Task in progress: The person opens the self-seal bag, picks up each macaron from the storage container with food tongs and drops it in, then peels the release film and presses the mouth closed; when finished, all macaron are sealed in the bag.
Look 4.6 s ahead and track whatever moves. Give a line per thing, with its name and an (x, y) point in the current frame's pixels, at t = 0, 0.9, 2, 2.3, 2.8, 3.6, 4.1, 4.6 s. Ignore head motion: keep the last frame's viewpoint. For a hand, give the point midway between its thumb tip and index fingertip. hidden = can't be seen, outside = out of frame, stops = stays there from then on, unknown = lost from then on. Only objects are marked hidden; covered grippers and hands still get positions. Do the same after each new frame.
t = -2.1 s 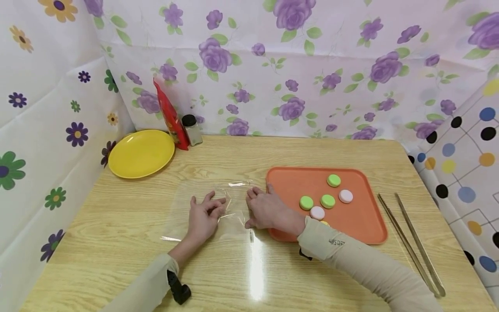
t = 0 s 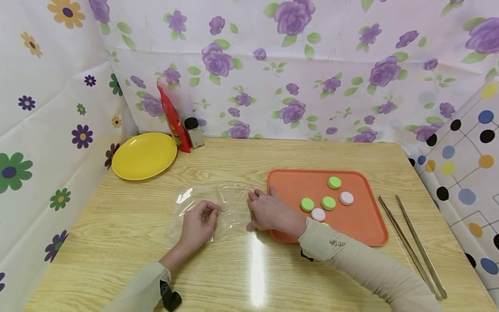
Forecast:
metal food tongs: (413, 246) (413, 246) (413, 246) (413, 246) (413, 246) (416, 243) (418, 240) (407, 234)
right hand: (244, 212) (244, 213) (245, 212) (245, 212) (292, 208) (400, 233) (410, 231) (400, 228)

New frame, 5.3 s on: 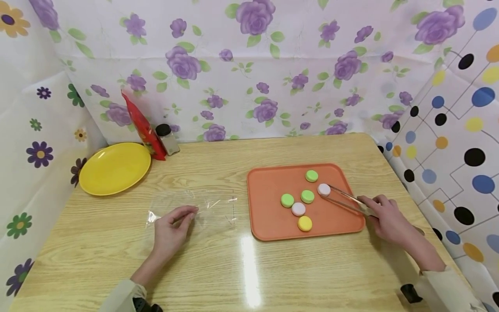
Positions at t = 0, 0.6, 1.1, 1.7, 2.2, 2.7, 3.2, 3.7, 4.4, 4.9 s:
metal food tongs: (369, 211) (359, 207) (298, 205) (245, 206) (233, 205) (223, 206) (216, 205) (264, 204) (354, 210) (354, 210)
pale pink macaron: (324, 189) (310, 189) (251, 203) (202, 215) (191, 216) hidden hidden hidden hidden hidden
left hand: (195, 211) (193, 211) (193, 211) (193, 211) (190, 209) (190, 208) (191, 207) (184, 207) stops
right hand: (358, 206) (345, 203) (289, 204) (240, 205) (229, 205) (220, 204) (214, 203) (260, 202) (345, 208) (344, 207)

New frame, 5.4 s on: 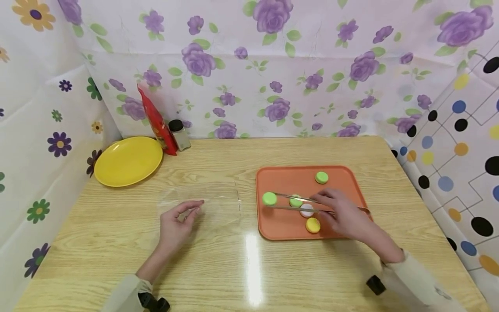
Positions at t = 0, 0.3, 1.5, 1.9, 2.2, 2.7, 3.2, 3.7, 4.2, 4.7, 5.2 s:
metal food tongs: (317, 205) (281, 201) (225, 207) (260, 204) (328, 202) (367, 201) (370, 198) (367, 197) (363, 194) (350, 193) (298, 201)
green macaron: (269, 198) (236, 202) hidden hidden hidden hidden hidden hidden hidden hidden hidden
green macaron: (321, 177) (321, 177) (321, 177) (321, 177) (321, 177) (321, 177) (321, 177) (321, 177) (321, 178) (306, 181) (253, 200)
right hand: (309, 205) (274, 201) (221, 208) (257, 202) (319, 202) (359, 199) (359, 196) (356, 191) (351, 188) (337, 192) (288, 199)

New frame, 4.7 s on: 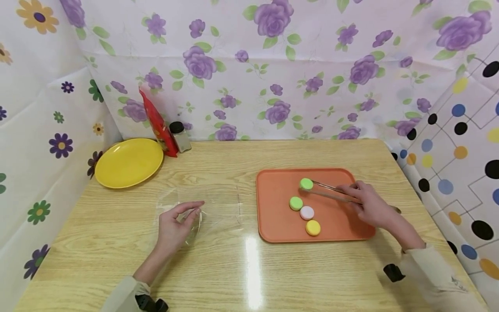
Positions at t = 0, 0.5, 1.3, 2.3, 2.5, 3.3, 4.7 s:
metal food tongs: (350, 196) (298, 204) (243, 210) (243, 209) (271, 204) (362, 223) (352, 230)
green macaron: (306, 184) (253, 202) (201, 223) (196, 221) stops
yellow macaron: (313, 228) (313, 228) (313, 228) (313, 228) (313, 228) (313, 228) (299, 223)
right hand: (337, 195) (288, 201) (238, 209) (241, 205) (263, 204) (350, 220) (338, 227)

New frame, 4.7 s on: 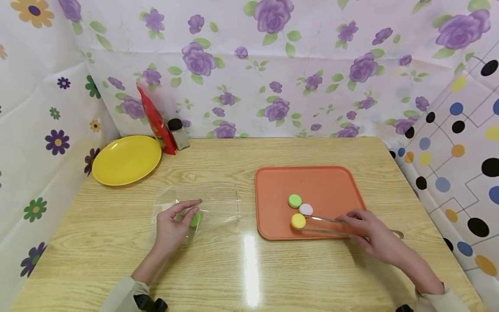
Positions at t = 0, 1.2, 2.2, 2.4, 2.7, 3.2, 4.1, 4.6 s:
metal food tongs: (351, 228) (252, 209) (246, 215) (266, 212) (311, 206) (358, 222) (355, 222) (345, 222)
yellow macaron: (298, 221) (208, 222) (196, 234) stops
pale pink macaron: (306, 209) (306, 209) (306, 209) (306, 209) (306, 209) (306, 209) (306, 210) (296, 212)
right hand: (336, 224) (247, 209) (242, 215) (260, 211) (302, 206) (348, 219) (342, 219) (334, 218)

